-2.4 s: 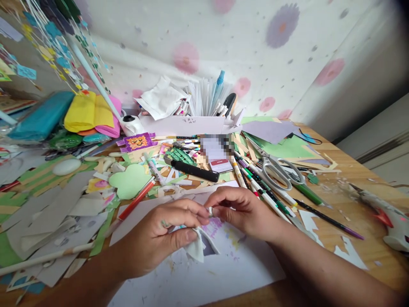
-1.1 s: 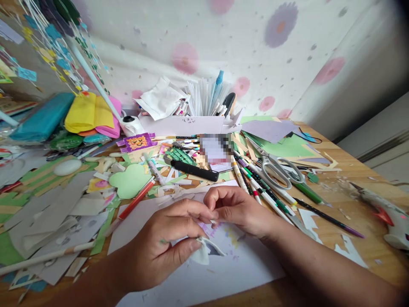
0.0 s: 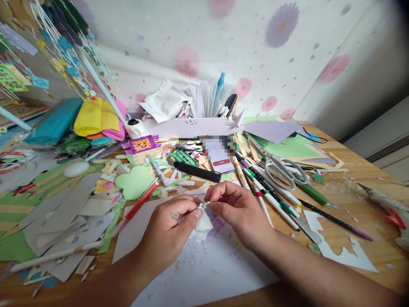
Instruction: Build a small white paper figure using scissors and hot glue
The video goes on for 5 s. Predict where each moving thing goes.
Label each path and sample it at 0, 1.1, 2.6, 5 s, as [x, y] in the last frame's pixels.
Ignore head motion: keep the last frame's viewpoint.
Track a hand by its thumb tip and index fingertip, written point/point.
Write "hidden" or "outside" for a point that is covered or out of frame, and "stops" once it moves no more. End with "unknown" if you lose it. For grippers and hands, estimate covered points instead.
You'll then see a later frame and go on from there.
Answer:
white folded paper figure: [202, 224] [201, 225] [199, 218] [175, 210]
white hot glue gun with red trigger: [393, 211] [393, 211] [393, 211] [293, 182]
tiny white paper strip: [203, 206] [201, 205] [198, 199] [169, 193]
left hand: [200, 209]/[199, 226] [198, 206]/[194, 227] [194, 203]/[183, 221] [167, 196]/[168, 210]
right hand: [208, 207]/[215, 204] [202, 207]/[209, 202] [219, 190]/[214, 182] [292, 186]/[291, 184]

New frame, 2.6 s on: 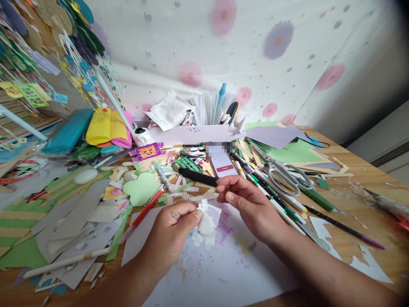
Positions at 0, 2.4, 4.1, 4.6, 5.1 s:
white folded paper figure: [206, 224] [183, 216] [178, 204] [183, 215] [190, 230]
white hot glue gun with red trigger: [395, 212] [295, 188] [242, 214] [405, 200] [382, 220]
tiny white paper strip: [204, 205] [177, 199] [173, 188] hidden hidden
left hand: [200, 209]/[190, 227] [175, 202]/[176, 216] [170, 195]/[173, 201] unknown
right hand: [225, 196]/[219, 188] [297, 192]/[295, 190] [242, 225]/[246, 224] [360, 198]/[371, 208] unknown

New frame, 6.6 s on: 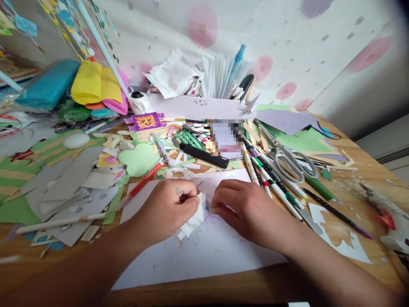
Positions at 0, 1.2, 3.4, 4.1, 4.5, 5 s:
white folded paper figure: [192, 217] [194, 214] [191, 176] [186, 169] [182, 170] [184, 175]
white hot glue gun with red trigger: [389, 215] [389, 215] outside [298, 151] [266, 182] [250, 195]
left hand: [197, 197]/[183, 208] [198, 194]/[184, 207] [197, 182]/[197, 176] [189, 175]/[181, 184] [180, 171]/[181, 175] [183, 176]/[174, 189]
right hand: [216, 206]/[219, 214] [210, 205]/[209, 185] outside [269, 178]/[257, 166] [237, 198]/[238, 200] [232, 203]/[235, 209]

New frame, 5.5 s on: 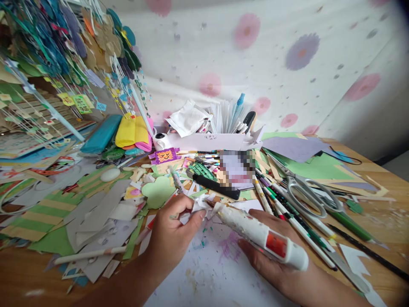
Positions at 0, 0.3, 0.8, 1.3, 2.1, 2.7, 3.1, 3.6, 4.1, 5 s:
white folded paper figure: [201, 205] [200, 204] [200, 203] [198, 202] [197, 200] [200, 204] [201, 201] [220, 214] [220, 220] [223, 228]
white hot glue gun with red trigger: [262, 235] [263, 232] [262, 233] [265, 228] [259, 230] [263, 227] [286, 219] [263, 209] [259, 208] [255, 206]
left hand: [199, 210]/[188, 223] [199, 208]/[189, 221] [200, 208]/[188, 221] [198, 206]/[192, 217] [200, 202]/[201, 202] [204, 205]/[204, 206] [207, 205]/[207, 199] [223, 220]/[222, 208] [220, 225]/[217, 214] [217, 219]/[212, 228]
right hand: [245, 238]/[252, 248] [245, 238]/[251, 247] [246, 235]/[254, 246] [250, 232]/[259, 243] [250, 239]/[260, 249] [253, 239]/[261, 247] [250, 229]/[249, 220] [234, 224]/[240, 221] [235, 227]/[241, 224] [239, 231]/[242, 227]

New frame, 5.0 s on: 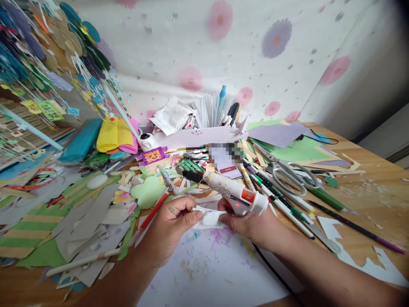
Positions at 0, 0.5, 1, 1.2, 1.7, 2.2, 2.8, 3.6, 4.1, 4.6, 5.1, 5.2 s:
white hot glue gun with red trigger: [236, 194] [237, 188] [238, 187] [241, 190] [243, 187] [245, 184] [240, 186] [242, 186] [241, 186] [238, 190] [241, 186] [240, 186]
left hand: [202, 211]/[198, 220] [206, 212]/[205, 216] [207, 214]/[206, 218] [212, 221]/[206, 222] [208, 214]/[204, 216] [200, 207]/[200, 212] [194, 205]/[198, 210] [193, 200]/[192, 204] [196, 207]/[198, 207] [195, 208]/[198, 214] [197, 211]/[198, 210] [198, 212]/[198, 211]
right hand: [224, 218]/[226, 214] [223, 215]/[226, 210] [217, 214]/[224, 210] [217, 214]/[222, 209] [218, 211]/[224, 210] [220, 205]/[226, 205] [219, 209]/[226, 207] [219, 208]/[228, 206] [219, 209]/[226, 207] [220, 209]/[225, 207] [220, 205]/[228, 201] [219, 207]/[228, 201]

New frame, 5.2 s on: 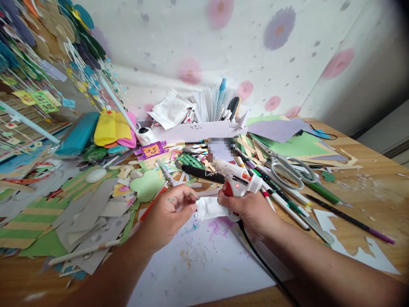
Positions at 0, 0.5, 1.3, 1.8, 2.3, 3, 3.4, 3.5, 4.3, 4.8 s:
white folded paper figure: [210, 207] [210, 208] [209, 212] [211, 198] [195, 200] [185, 206] [198, 210] [198, 210] [202, 219] [201, 219]
white hot glue gun with red trigger: [238, 179] [238, 179] [235, 184] [246, 177] [238, 178] [215, 224] [199, 239] stops
left hand: [197, 204]/[197, 203] [198, 209]/[198, 203] [200, 206]/[194, 203] [202, 203]/[201, 199] [186, 193]/[184, 191] [183, 197]/[176, 191] [195, 210]/[191, 205] [196, 211]/[192, 205] [200, 217]/[197, 209] [201, 216]/[200, 209]
right hand: [218, 199]/[226, 194] [218, 199]/[226, 194] [216, 205]/[223, 200] [221, 193]/[229, 187] [219, 197]/[220, 192] [232, 220]/[220, 198] [211, 218]/[202, 213] [212, 215]/[206, 216] [213, 212]/[208, 216] [215, 212]/[209, 216]

